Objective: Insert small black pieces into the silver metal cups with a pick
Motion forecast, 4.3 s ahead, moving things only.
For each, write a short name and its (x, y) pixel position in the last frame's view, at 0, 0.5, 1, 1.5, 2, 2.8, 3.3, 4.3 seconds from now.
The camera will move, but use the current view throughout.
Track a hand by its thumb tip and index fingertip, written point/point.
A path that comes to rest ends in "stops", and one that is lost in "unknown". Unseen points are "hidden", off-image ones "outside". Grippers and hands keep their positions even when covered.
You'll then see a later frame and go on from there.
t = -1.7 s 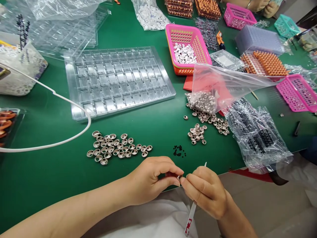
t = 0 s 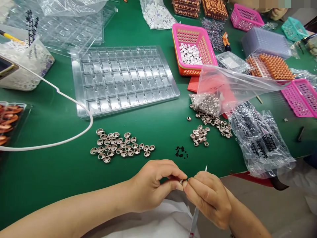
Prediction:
white metal tweezers: (197, 212) (193, 208) (194, 207) (194, 206) (188, 200) (189, 203) (205, 192) (232, 172)
silver metal cup: (182, 182) (182, 179) (182, 180) (182, 178) (179, 175) (180, 177) (179, 178) (171, 161)
left hand: (182, 183)/(188, 183) (182, 181)/(186, 180) (180, 179)/(186, 181) (180, 178)/(187, 178) (178, 177)/(185, 174) (176, 176)/(183, 181) (177, 175)/(185, 181) (170, 162)/(176, 162)

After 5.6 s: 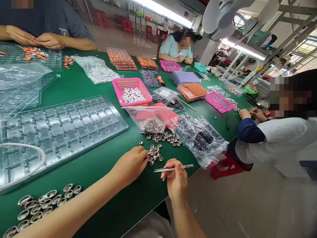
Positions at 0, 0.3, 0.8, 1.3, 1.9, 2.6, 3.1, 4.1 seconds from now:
white metal tweezers: (173, 169) (174, 169) (171, 168) (167, 172) (164, 172) (162, 177) (163, 177) (160, 182)
silver metal cup: hidden (148, 158) (131, 179) (127, 181) (126, 180) stops
left hand: (145, 158)/(146, 161) (146, 158)/(146, 161) (130, 181)/(136, 174) (126, 183)/(134, 177) (123, 182)/(131, 178) stops
right hand: (179, 164)/(168, 169) (180, 163)/(169, 169) (166, 169)/(165, 166) (158, 175)/(158, 170) (153, 175)/(154, 171) (152, 180)/(150, 177) (153, 179)/(151, 176) (150, 184)/(146, 180)

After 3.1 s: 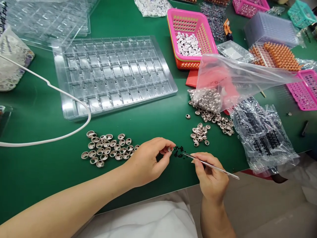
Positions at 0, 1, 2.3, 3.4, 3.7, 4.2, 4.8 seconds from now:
white metal tweezers: (211, 166) (208, 171) (223, 188) (207, 198) (205, 200) (205, 197) (223, 203)
silver metal cup: (170, 149) (171, 149) (176, 162) (174, 160) (173, 160) (176, 159) (176, 159)
left hand: (169, 151)/(175, 149) (169, 151)/(175, 149) (175, 166)/(181, 164) (175, 161)/(178, 157) stops
right hand: (195, 161)/(196, 158) (192, 164)/(193, 161) (199, 175)/(205, 176) (186, 178)/(188, 177) (185, 178)/(185, 179) (187, 177)/(187, 178) (203, 184)/(200, 179)

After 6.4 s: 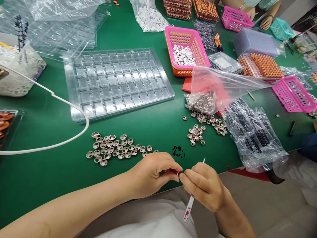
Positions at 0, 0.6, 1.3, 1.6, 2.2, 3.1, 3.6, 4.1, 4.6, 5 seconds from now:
white metal tweezers: (192, 196) (194, 203) (195, 202) (195, 203) (193, 202) (194, 199) (201, 201) (198, 202) (196, 207) (196, 210)
silver metal cup: (179, 174) (180, 176) (181, 176) (181, 176) (180, 176) (181, 174) (181, 174) (181, 175) (181, 180) (181, 181)
left hand: (181, 175)/(184, 175) (181, 177)/(184, 178) (181, 176)/(185, 178) (181, 177)/(185, 178) (174, 173)/(183, 177) (177, 172)/(183, 175) (183, 184)/(182, 174) (183, 184)/(182, 175) (183, 183)/(184, 182) (182, 183)/(185, 184)
right hand: (187, 183)/(180, 180) (196, 193)/(180, 183) (191, 188)/(180, 183) (196, 194)/(179, 183) (189, 189)/(179, 182) (192, 191)/(180, 182) (189, 179)/(187, 179) (190, 185)/(183, 182) (194, 194)/(180, 186) (196, 198)/(180, 188)

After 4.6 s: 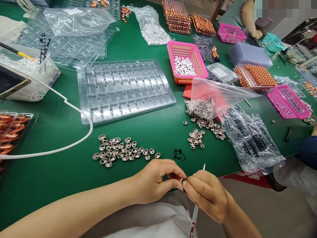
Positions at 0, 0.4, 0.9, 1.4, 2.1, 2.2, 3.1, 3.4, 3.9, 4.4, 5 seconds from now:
white metal tweezers: (197, 207) (197, 210) (195, 208) (218, 193) (221, 181) (221, 182) (231, 180) (224, 166) (227, 168) (229, 170) (228, 171)
silver metal cup: (182, 181) (182, 182) (182, 181) (183, 175) (183, 175) (183, 175) (149, 151) hidden hidden hidden hidden
silver metal cup: hidden hidden hidden hidden hidden hidden hidden hidden (189, 137) (184, 142) (177, 151)
silver metal cup: hidden hidden hidden hidden hidden hidden hidden hidden hidden (177, 139) (164, 140)
left hand: (184, 184)/(185, 184) (183, 184)/(186, 185) (182, 182)/(186, 185) (186, 185)/(183, 174) (188, 184)/(183, 174) (188, 185)/(183, 174) (147, 152)/(149, 150) (179, 144)/(180, 143) (188, 140)/(188, 139) (182, 132)/(182, 133) (160, 152)/(162, 154)
right hand: (194, 195)/(181, 186) (196, 198)/(181, 188) (191, 192)/(180, 187) (197, 181)/(201, 177) (205, 176)/(206, 174) (205, 176)/(205, 175) (221, 172)/(215, 169) (228, 166)/(212, 158) (230, 166)/(216, 158) (232, 168)/(219, 162) (238, 170)/(221, 165)

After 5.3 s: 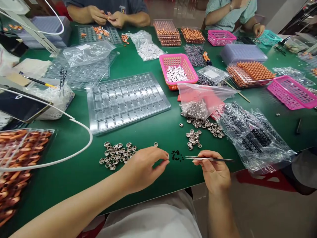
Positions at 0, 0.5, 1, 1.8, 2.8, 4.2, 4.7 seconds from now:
white metal tweezers: (210, 159) (201, 161) (202, 166) (199, 168) (195, 175) (199, 176) (197, 181)
silver metal cup: (167, 157) (167, 153) (167, 149) (168, 150) (168, 150) (173, 158) (173, 158)
left hand: (165, 159)/(167, 160) (167, 153)/(172, 151) (166, 150)/(170, 148) (167, 151)/(172, 149) (167, 152)/(170, 149) (172, 160)/(177, 156) (173, 160)/(177, 157)
right hand: (206, 159)/(205, 155) (192, 161)/(191, 156) (191, 166)/(191, 162) (189, 166)/(187, 162) (186, 169)/(184, 165) (187, 171)/(186, 166) (186, 172)/(183, 169)

